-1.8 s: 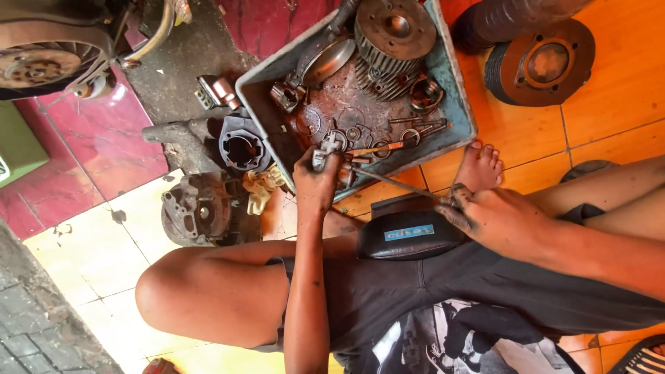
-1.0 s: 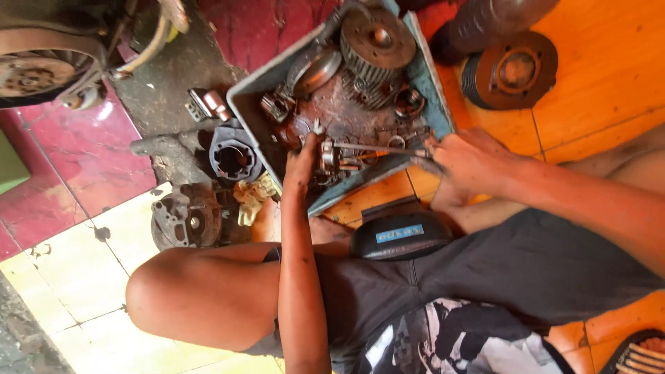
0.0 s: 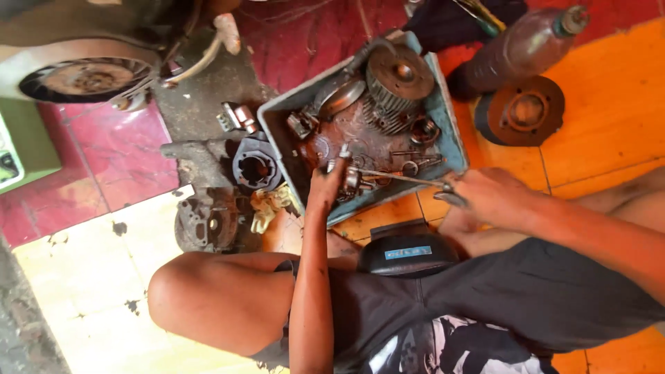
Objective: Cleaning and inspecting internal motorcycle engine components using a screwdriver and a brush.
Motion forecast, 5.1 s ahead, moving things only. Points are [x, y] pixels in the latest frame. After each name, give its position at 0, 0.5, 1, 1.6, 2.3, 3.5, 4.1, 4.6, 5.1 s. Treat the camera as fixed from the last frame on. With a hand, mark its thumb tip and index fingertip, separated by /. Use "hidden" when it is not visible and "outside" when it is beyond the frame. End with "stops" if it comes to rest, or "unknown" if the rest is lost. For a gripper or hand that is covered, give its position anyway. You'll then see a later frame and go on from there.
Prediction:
metal carburetor: [346, 175] [333, 164] [329, 184] [348, 203] [354, 197] [352, 179] [357, 174] [359, 172] [321, 170]
long black-handled screwdriver: [433, 184] [429, 156] [418, 167] [423, 164] [422, 162] [449, 155] stops
left hand: [342, 156]/[336, 167] [309, 153]/[326, 152] [300, 162]/[327, 153] [324, 216]/[368, 168] [338, 214]/[367, 171] [375, 182]/[340, 156] [382, 177]/[343, 153] [384, 178]/[346, 155] [307, 159]/[316, 152]
right hand: [453, 206]/[444, 181] [457, 178]/[460, 170] [445, 185]/[434, 158] [471, 179]/[463, 176] [471, 179]/[460, 168] [379, 192]/[379, 182] [383, 165]/[384, 172] [385, 167]/[386, 177] [413, 145]/[420, 147]

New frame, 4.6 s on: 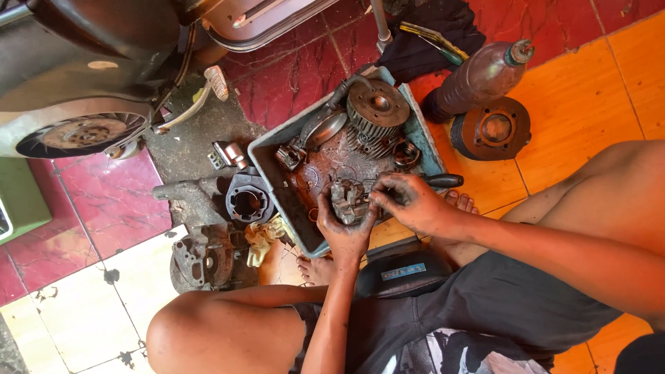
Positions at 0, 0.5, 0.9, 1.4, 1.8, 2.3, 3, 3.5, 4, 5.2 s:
metal carburetor: [350, 199] [314, 200] [294, 203] [296, 204] [295, 200] [276, 204] [297, 201] [294, 202] [298, 202] [317, 197]
long black-handled screwdriver: [431, 181] [431, 181] [431, 181] [431, 181] [422, 166] [423, 167] [411, 179] [407, 185] [455, 167] [479, 151]
left hand: [374, 204]/[337, 184] [301, 190]/[309, 183] [276, 199]/[287, 190] [275, 199]/[286, 192] [274, 198]/[287, 191] [252, 205]/[265, 194] [274, 194]/[288, 188] [274, 197]/[288, 191] [275, 194]/[290, 187] [293, 196]/[322, 174]
right hand: [374, 193]/[376, 203] [398, 171]/[405, 172] [435, 186]/[425, 170] [439, 187]/[433, 169] [431, 175]/[431, 161] [449, 173]/[443, 150] [451, 181]/[436, 157] [422, 174]/[428, 164] [471, 139]/[472, 143] [483, 152]/[487, 148]

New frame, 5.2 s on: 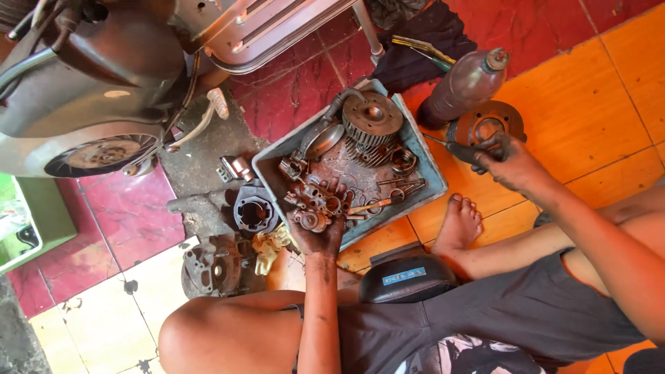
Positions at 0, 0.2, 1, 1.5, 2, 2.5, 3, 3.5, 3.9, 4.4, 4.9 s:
metal carburetor: [315, 203] [316, 205] [316, 206] [324, 206] [331, 201] [310, 192] [322, 187] [326, 187] [330, 182] [315, 183] [316, 178]
long black-handled screwdriver: [462, 152] [456, 158] [451, 161] [446, 176] [451, 167] [450, 168] stops
left hand: [292, 203]/[320, 181] [288, 199]/[323, 180] [293, 203]/[324, 182] [301, 203]/[323, 189] [316, 199]/[335, 184] [305, 196]/[313, 182] [296, 183]/[313, 177] [317, 187]/[316, 195] [308, 203]/[313, 197] [294, 198]/[304, 159] [319, 186]/[287, 171]
right hand: [476, 154]/[482, 149] [471, 161]/[477, 153] [458, 175]/[477, 177] [449, 197]/[454, 171] [468, 199]/[470, 189] [378, 230]/[365, 170] [328, 224]/[317, 184] [332, 192]/[339, 184] [327, 225]/[314, 172] [334, 196]/[322, 159] [343, 210]/[347, 152]

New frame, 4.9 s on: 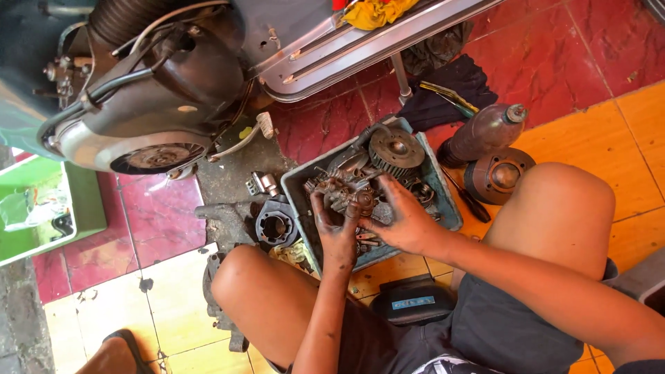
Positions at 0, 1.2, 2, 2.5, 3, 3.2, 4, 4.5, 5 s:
metal carburetor: [348, 195] [371, 181] [349, 200] [351, 211] [349, 214] [349, 218] [352, 220] [350, 221] [353, 207]
left hand: [351, 202]/[322, 186] [388, 205]/[367, 182] [345, 204]/[343, 194] [327, 211]/[352, 196] [321, 209]/[354, 194] [321, 210]/[359, 195] [329, 220]/[349, 193] [329, 226]/[344, 216] [336, 199]/[353, 201]
right hand: [369, 226]/[378, 176] [389, 177]/[390, 168] [381, 193]/[376, 173] [390, 193]/[387, 187] [393, 199]/[386, 199] [393, 208]/[386, 208] [396, 215]/[390, 215] [399, 205]/[397, 210] [393, 202]/[393, 202]

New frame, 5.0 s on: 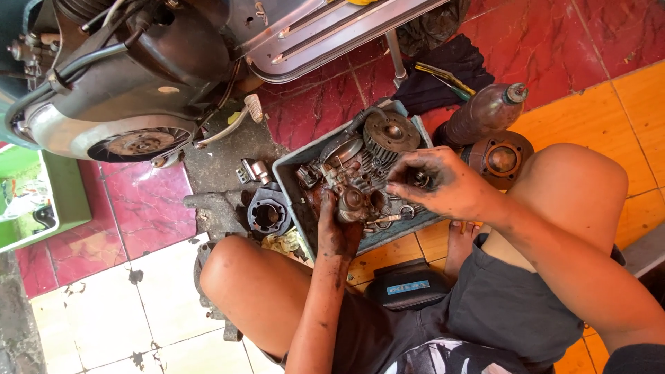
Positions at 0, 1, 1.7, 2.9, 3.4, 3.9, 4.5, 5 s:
metal carburetor: [350, 194] [350, 196] [348, 193] [342, 188] [359, 181] [372, 196] [365, 199] [371, 203]
left hand: [331, 186]/[350, 187] [338, 190]/[359, 180] [334, 196]/[342, 203] [314, 171]/[351, 177] [348, 176]/[337, 181] [372, 198]/[361, 199] [368, 219]/[351, 200] [359, 201]/[353, 200]
right hand: [392, 188]/[391, 188] [381, 191]/[378, 185] [372, 208]/[365, 173] [343, 208]/[343, 159] [368, 182]/[377, 157] [364, 180]/[392, 178] [360, 200]/[378, 195] [369, 189]/[384, 187]

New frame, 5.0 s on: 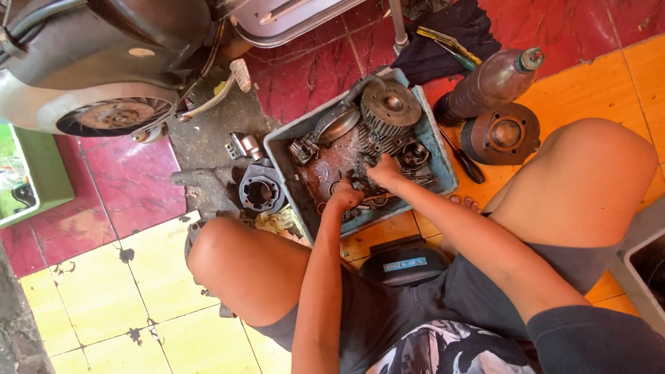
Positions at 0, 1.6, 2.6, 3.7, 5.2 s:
metal carburetor: [365, 179] [362, 168] [344, 163] [356, 185] [370, 197]
orange-handled brush: hidden [382, 187] [343, 243] hidden [469, 220]
left hand: [353, 178]/[346, 176] [365, 167]/[354, 165] [373, 170]/[337, 135] [379, 198]/[357, 160] [386, 219]/[366, 163]
right hand: [363, 164]/[379, 162] [403, 188]/[403, 193] [385, 191]/[381, 183] [397, 174]/[392, 165] [416, 180]/[410, 159]

